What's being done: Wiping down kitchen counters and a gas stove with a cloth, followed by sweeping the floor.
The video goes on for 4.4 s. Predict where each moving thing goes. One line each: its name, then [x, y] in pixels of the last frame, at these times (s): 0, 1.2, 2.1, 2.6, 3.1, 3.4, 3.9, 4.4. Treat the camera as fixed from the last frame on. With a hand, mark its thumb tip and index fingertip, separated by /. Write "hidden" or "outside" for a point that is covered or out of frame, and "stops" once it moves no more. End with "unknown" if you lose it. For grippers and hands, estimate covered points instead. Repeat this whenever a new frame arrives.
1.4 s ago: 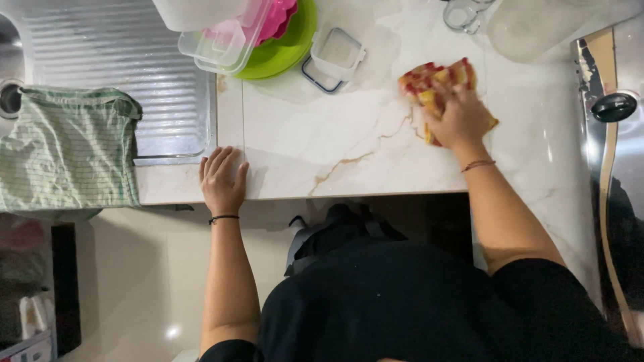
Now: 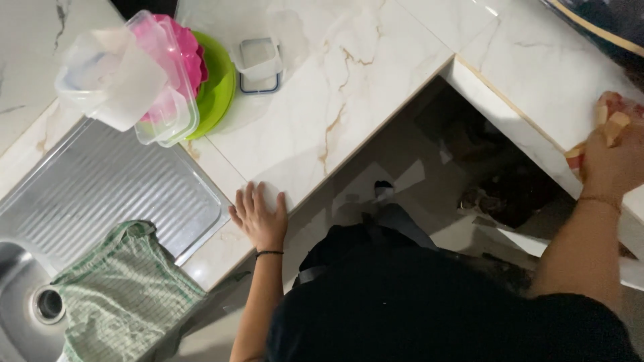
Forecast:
red and yellow checkered cloth: [609, 131] [526, 56] [525, 92] outside outside outside outside [364, 53]
right hand: [591, 128]/[623, 125] [494, 72]/[510, 44] [507, 106]/[518, 89] outside outside outside [435, 15]/outside [348, 81]/[341, 62]

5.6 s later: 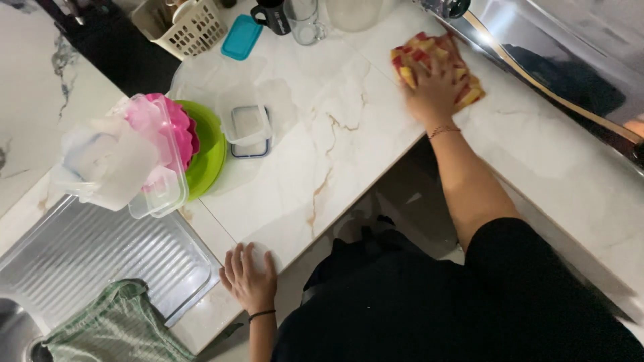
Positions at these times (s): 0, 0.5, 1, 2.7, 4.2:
red and yellow checkered cloth: [435, 68] [408, 102] outside outside outside
left hand: [266, 253]/[250, 245] [266, 255]/[249, 246] [272, 255]/[253, 241] [369, 147]/[359, 128] [379, 153]/[363, 127]
right hand: [401, 83]/[413, 62] [383, 122]/[388, 101] [628, 237]/outside outside outside

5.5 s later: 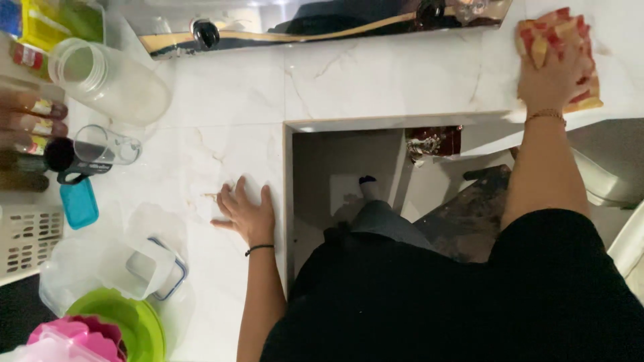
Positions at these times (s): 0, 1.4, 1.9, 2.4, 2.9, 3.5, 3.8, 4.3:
red and yellow checkered cloth: [558, 58] [507, 52] [299, 83] [208, 79] [211, 194] [180, 192] [232, 284] outside
left hand: [268, 188]/[241, 179] [270, 181]/[245, 177] [270, 187]/[242, 182] [265, 187]/[243, 182] [245, 286]/[226, 297] [247, 288]/[229, 305] [264, 236]/[218, 254] outside
right hand: [521, 57]/[541, 47] [486, 79]/[498, 56] [291, 118]/[280, 98] [211, 106]/[193, 88] [239, 219]/[214, 222] [201, 214]/[176, 211] [217, 238]/[203, 251] [264, 283]/[244, 282]

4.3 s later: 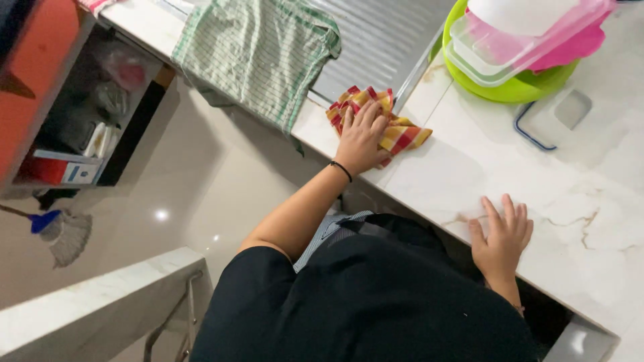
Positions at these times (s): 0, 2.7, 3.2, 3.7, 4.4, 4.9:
red and yellow checkered cloth: [375, 123] outside outside outside [517, 122] [505, 197]
left hand: [389, 154]/[386, 121] outside unknown

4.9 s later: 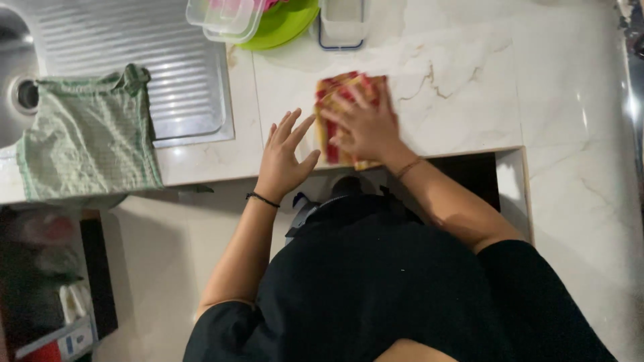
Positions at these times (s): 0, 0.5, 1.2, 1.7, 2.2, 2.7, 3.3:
left hand: [318, 155]/[314, 116] [277, 194]/[264, 171] [157, 325]/[135, 316] outside outside outside outside

